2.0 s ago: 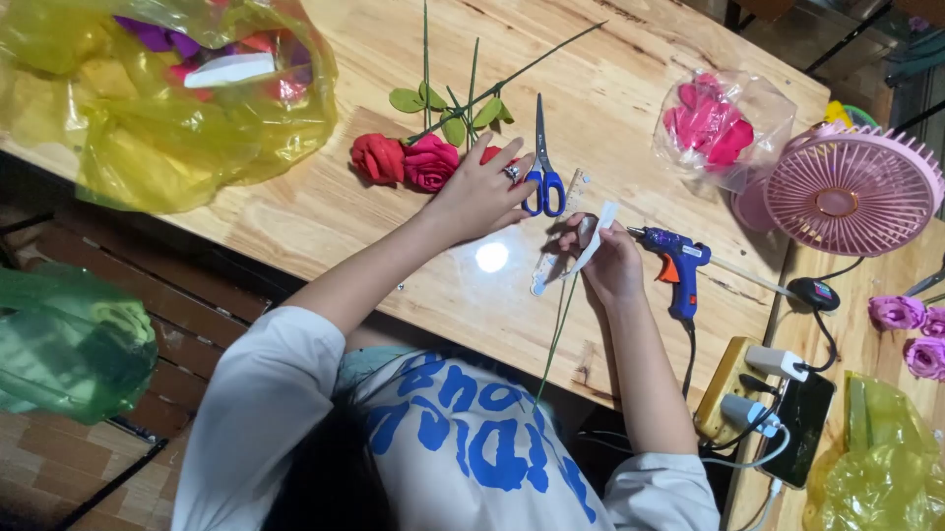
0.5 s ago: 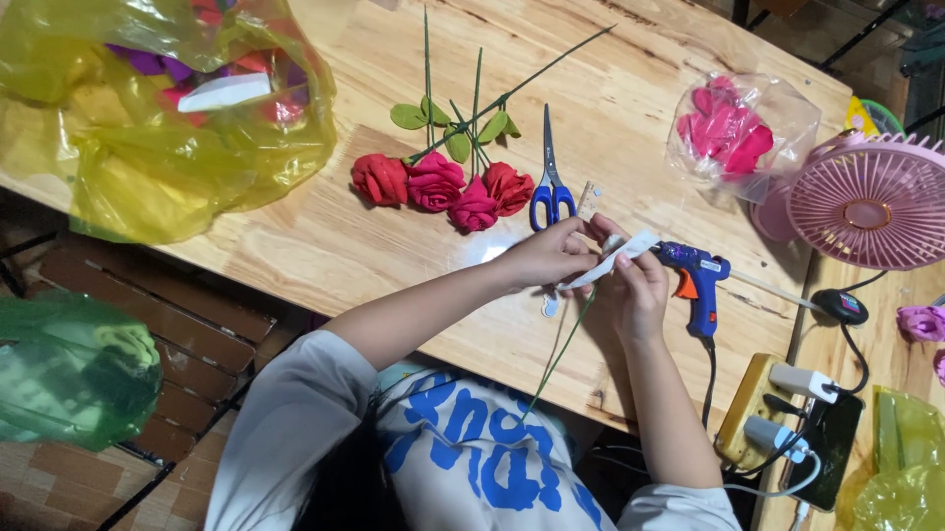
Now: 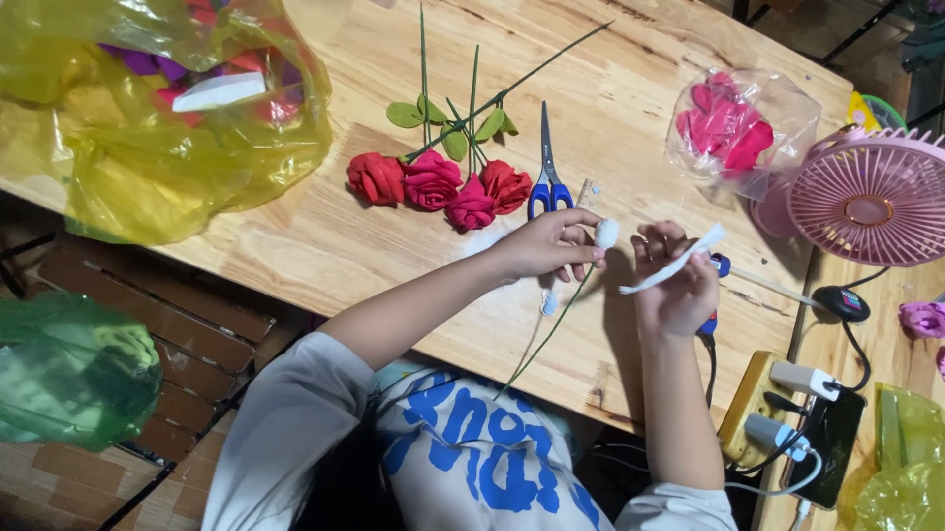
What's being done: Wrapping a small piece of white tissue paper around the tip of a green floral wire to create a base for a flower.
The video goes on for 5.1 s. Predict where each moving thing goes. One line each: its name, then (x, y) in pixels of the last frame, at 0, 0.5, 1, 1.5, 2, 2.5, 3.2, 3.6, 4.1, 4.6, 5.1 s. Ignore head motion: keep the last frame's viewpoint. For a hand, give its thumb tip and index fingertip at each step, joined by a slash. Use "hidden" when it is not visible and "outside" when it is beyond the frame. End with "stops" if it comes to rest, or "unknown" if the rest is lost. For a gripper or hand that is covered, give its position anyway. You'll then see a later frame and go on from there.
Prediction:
green floral wire with white bud tip: (565, 311) (552, 312) (548, 312) (538, 302) (546, 302) (557, 315) (556, 321) (556, 316) (570, 316) (728, 232) (720, 220)
white tissue paper strip: (675, 265) (648, 282) (628, 276) (634, 275) (679, 282) (675, 281) (627, 309) (624, 286) (636, 277) (785, 335) (719, 288)
left hand: (597, 258)/(605, 233) (602, 263)/(609, 234) (602, 257)/(614, 215) (601, 241)/(615, 201) (598, 235)/(623, 201) (605, 252)/(622, 217) (602, 284)/(622, 258) (609, 267)/(626, 240) (617, 274)/(631, 239) (687, 347)/(741, 356) (705, 301)/(726, 279)
right hand: (697, 256)/(676, 262) (655, 273)/(649, 287) (633, 264)/(626, 275) (641, 262)/(632, 270) (693, 271)/(678, 282) (686, 272)/(676, 286) (614, 304)/(626, 320) (626, 277)/(623, 272) (621, 271)/(621, 277) (844, 499)/(901, 530) (682, 305)/(703, 274)

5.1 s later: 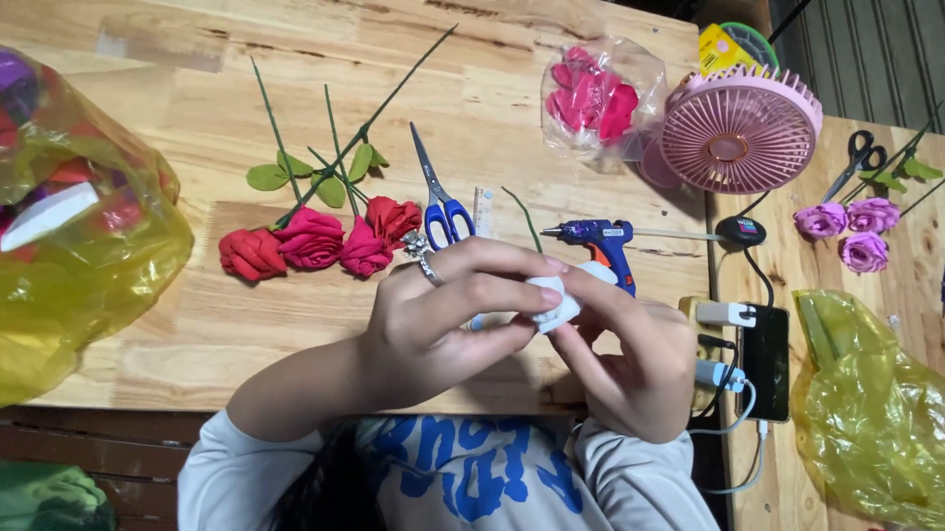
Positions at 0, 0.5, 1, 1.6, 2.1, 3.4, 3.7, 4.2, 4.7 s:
green floral wire with white bud tip: (534, 239) (537, 243) (543, 242) (550, 241) (562, 252) hidden hidden (535, 341) (535, 315)
white tissue paper strip: (569, 295) (601, 286) (641, 330) (631, 307) (643, 314) (594, 228) (589, 231) (545, 235) (547, 197)
left hand: (548, 319)/(551, 299) (546, 318)/(549, 302) (561, 344)/(567, 312) (563, 330)/(566, 294) (560, 334)/(560, 312) (561, 334)/(546, 304) (559, 325)/(549, 286) (559, 334)/(543, 284) (550, 276)/(561, 230)
right hand: (554, 311)/(561, 278) (598, 301)/(604, 277) (594, 354)/(625, 343) (576, 309)/(609, 314) (599, 336)/(625, 324) (580, 321)/(590, 307) (577, 315)/(593, 301) (563, 324)/(587, 292) (570, 275)/(601, 249)

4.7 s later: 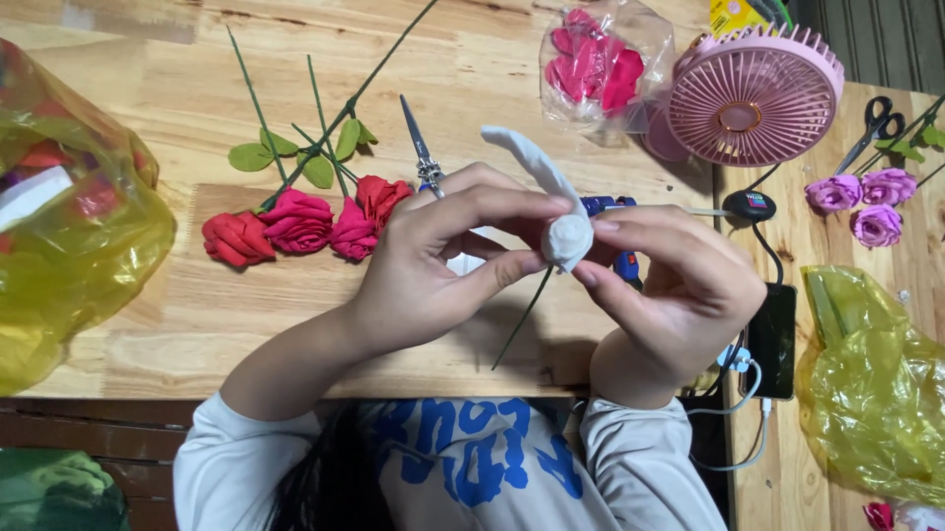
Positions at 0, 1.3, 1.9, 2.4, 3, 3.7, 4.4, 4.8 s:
green floral wire with white bud tip: (533, 301) (537, 293) (537, 281) (567, 281) (552, 239) (554, 237) (565, 254) (652, 287)
white tissue paper strip: (545, 173) (550, 162) (545, 160) (547, 163) (529, 179) (547, 214) (506, 232) (534, 258)
left hand: (548, 259)/(560, 210) (544, 256)/(548, 220) (542, 249)/(540, 216) (548, 257)/(536, 224) (545, 259)/(519, 243) (546, 261)/(519, 235) (536, 319)/(546, 223) (540, 269)/(534, 239)
right hand: (571, 257)/(603, 229) (570, 252)/(593, 233) (575, 240)/(589, 237) (568, 245)/(591, 238) (565, 251)/(584, 230) (565, 256)/(584, 228) (528, 267)/(576, 242) (526, 264)/(549, 246)

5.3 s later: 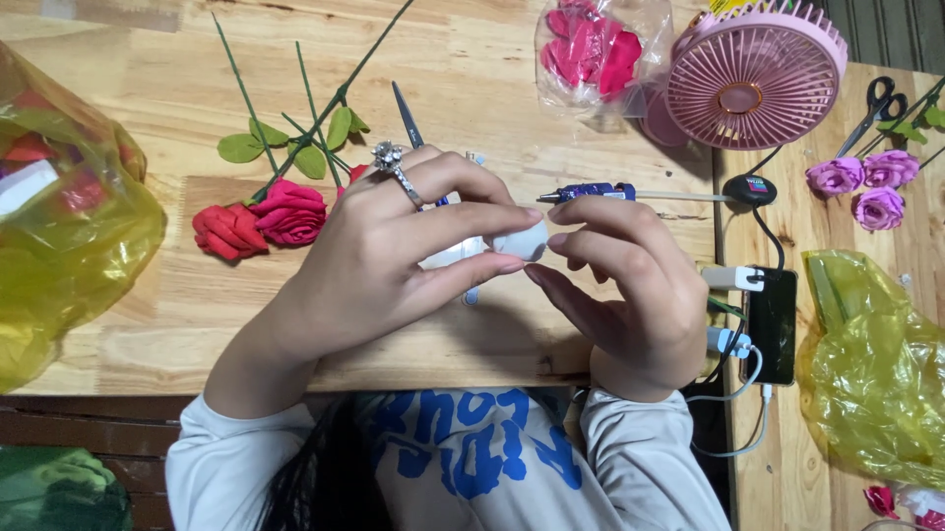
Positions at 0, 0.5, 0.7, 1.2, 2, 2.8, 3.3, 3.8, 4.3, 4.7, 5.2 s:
green floral wire with white bud tip: (620, 279) (627, 276) (626, 280) (631, 286) (630, 281) (629, 278) (625, 271) (617, 279) (567, 259) (556, 251) (551, 248)
white tissue paper strip: (524, 243) (523, 254) (524, 261) (531, 255) (524, 248) (524, 247) (510, 238) (501, 260) (499, 253) (495, 248) (489, 239)
left hand: (523, 260)/(531, 215) (532, 269)/(527, 242) (530, 298)/(534, 237) (509, 271)/(543, 230) (516, 261)/(552, 220) (514, 265)/(549, 222) (529, 300)/(536, 215) (517, 271)/(534, 231) (520, 266)/(540, 218) (532, 274)/(531, 218) (538, 277)/(542, 215)
right hand: (537, 263)/(562, 241) (554, 252)/(565, 242) (562, 248)/(575, 245) (575, 253)/(588, 238) (579, 261)/(578, 218) (582, 274)/(576, 221) (576, 257)/(565, 209) (576, 278)/(551, 224) (570, 267)/(548, 222) (580, 243)/(542, 216) (583, 244)/(532, 230)

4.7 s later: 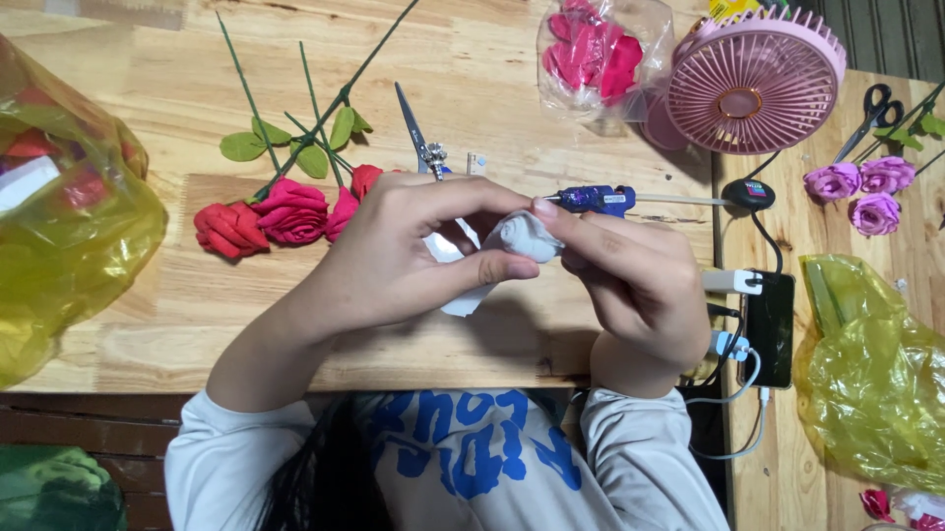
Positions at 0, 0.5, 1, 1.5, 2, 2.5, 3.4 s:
white tissue paper strip: (498, 248) (492, 238) (511, 234) (510, 244) (509, 241) (519, 247) (520, 252)
left hand: (535, 273)/(535, 218) (541, 276)/(546, 215) (517, 243)/(543, 220) (527, 262)/(541, 231) (520, 247)/(541, 219) (517, 244)/(534, 231) (515, 247)/(534, 241)
right hand: (581, 243)/(544, 216) (584, 245)/(535, 230) (580, 265)/(568, 195) (581, 258)/(553, 212) (590, 253)/(557, 219) (574, 264)/(548, 224) (570, 269)/(545, 234)

